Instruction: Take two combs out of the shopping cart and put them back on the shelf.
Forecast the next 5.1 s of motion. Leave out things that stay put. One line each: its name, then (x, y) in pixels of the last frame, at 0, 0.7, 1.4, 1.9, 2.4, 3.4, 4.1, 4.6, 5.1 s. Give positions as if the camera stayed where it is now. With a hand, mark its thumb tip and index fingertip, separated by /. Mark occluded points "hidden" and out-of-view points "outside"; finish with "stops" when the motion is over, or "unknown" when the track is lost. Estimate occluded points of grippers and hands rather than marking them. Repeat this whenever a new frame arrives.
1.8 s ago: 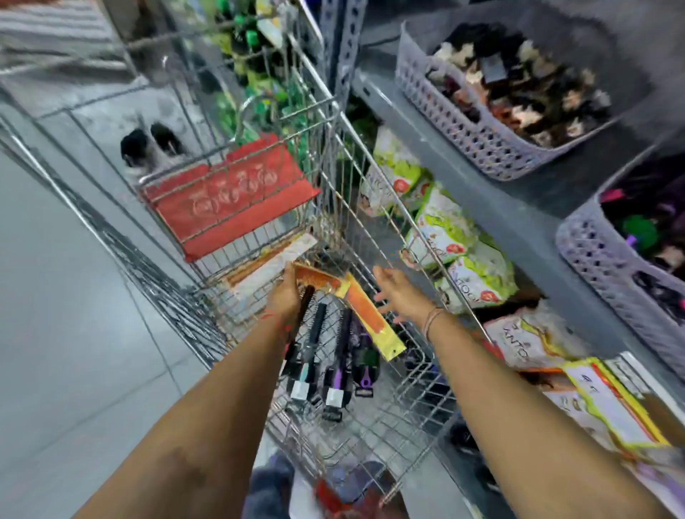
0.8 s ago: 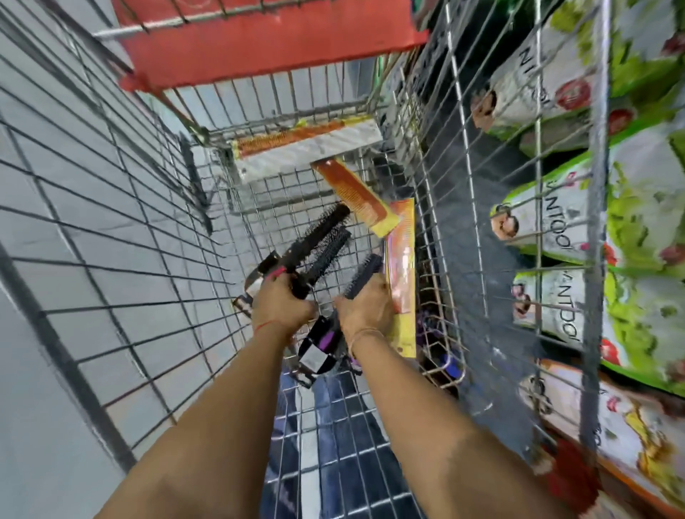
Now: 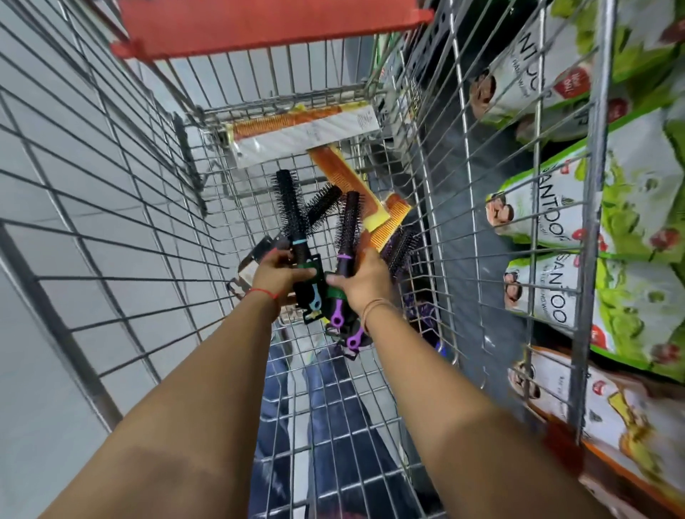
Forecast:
round hairbrush with light blue handle: (299, 246) (343, 167) hidden outside outside stops
round hairbrush with purple handle: (346, 257) (417, 217) hidden hidden hidden hidden hidden hidden hidden
round hairbrush with pink handle: (287, 238) (287, 238) (287, 238) (287, 238) (287, 238) (287, 238) (289, 200) (290, 200) (294, 206)
round hairbrush with purple handle: (385, 280) (385, 280) (385, 280) (385, 280) (385, 280) (385, 280) (375, 297) (375, 240) (357, 224)
left hand: (315, 272)/(304, 258) (326, 224)/(344, 200) unknown
right hand: (329, 275)/(355, 258) (376, 266)/(399, 239) unknown

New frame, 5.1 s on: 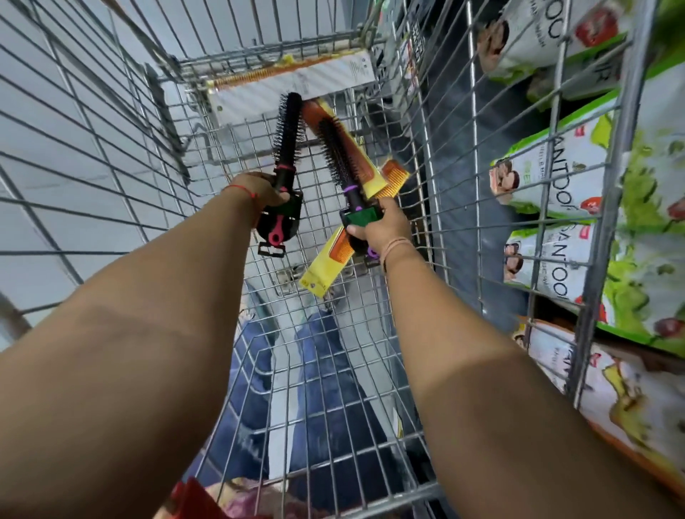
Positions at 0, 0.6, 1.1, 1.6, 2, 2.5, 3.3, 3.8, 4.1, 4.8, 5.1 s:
round hairbrush with pink handle: (284, 173) (370, 40) hidden hidden hidden outside stops
round hairbrush with purple handle: (352, 193) (562, 165) hidden hidden outside hidden hidden hidden hidden hidden hidden
orange comb in yellow packet: (345, 241) (345, 241) (345, 241) (345, 241) (345, 241) (345, 241) (345, 241) (354, 248) (276, 193) (308, 165) (590, 24)
orange comb in yellow packet: (351, 150) (351, 150) (351, 150) (351, 150) (351, 150) (351, 150) (351, 150) (339, 153) (355, 164) (400, 205) outside
left hand: (289, 199)/(280, 184) (311, 120)/(350, 88) unknown
right hand: (348, 227)/(366, 210) (433, 219)/(479, 204) unknown

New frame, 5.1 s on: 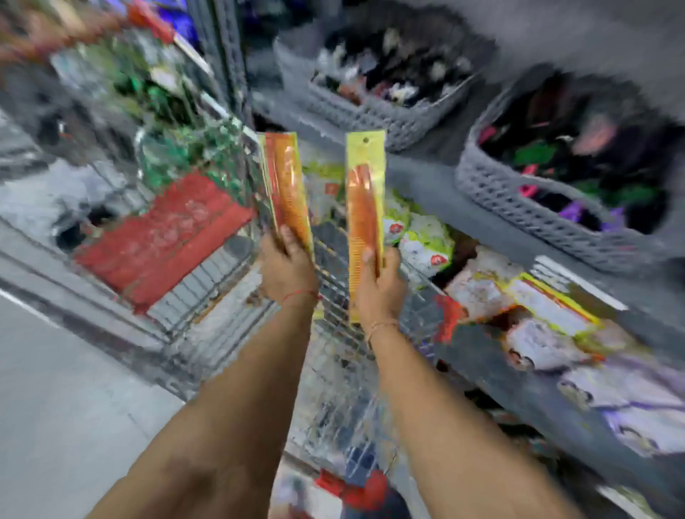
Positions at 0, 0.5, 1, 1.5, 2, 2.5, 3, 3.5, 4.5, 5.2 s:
orange comb in yellow packet: (291, 214) outside outside outside outside stops
orange comb in yellow packet: (365, 223) outside outside outside outside stops
orange comb in white-backed yellow packet: (227, 312) (227, 312) (227, 312) (227, 312) (227, 312) (227, 312) (227, 312) (280, 330) (268, 363) (278, 325)
orange comb in yellow packet: (226, 291) (226, 291) (226, 291) (226, 291) (226, 291) (226, 291) (226, 291) (226, 291) (250, 315) (309, 308)
left hand: (278, 227)/(276, 237) outside outside outside (401, 28)/(379, 68) (224, 269)/(235, 292) (235, 323)/(216, 322) (234, 327)/(230, 335) (260, 360)/(251, 382) (275, 334)/(283, 325)
right hand: (368, 248)/(375, 250) outside outside outside (599, 42)/(563, 99) (269, 245)/(283, 254) (245, 304)/(236, 283) (293, 323)/(278, 332) (264, 314)/(266, 310) (326, 326)/(320, 321)

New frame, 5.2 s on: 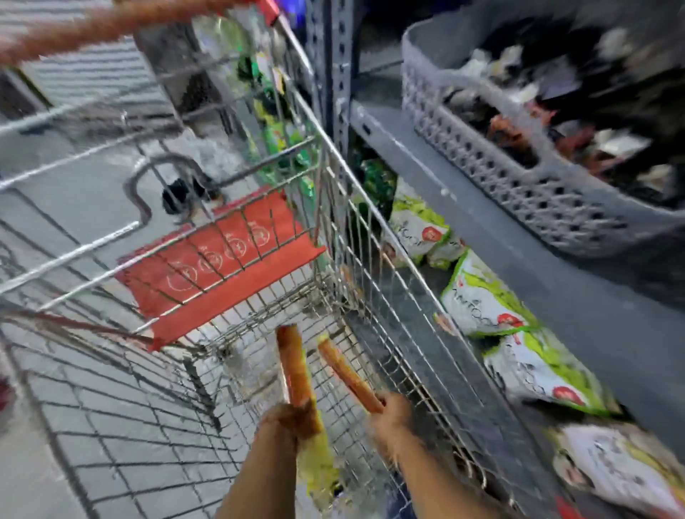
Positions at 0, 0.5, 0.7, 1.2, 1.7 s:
orange comb in white-backed yellow packet: (306, 412) (392, 475) outside hidden hidden
orange comb in yellow packet: (356, 383) (528, 409) hidden hidden hidden
left hand: (302, 412)/(312, 412) (391, 416)/(392, 430) (626, 387)/(641, 418) unknown
right hand: (371, 416)/(365, 404) (497, 464)/(508, 456) outside unknown

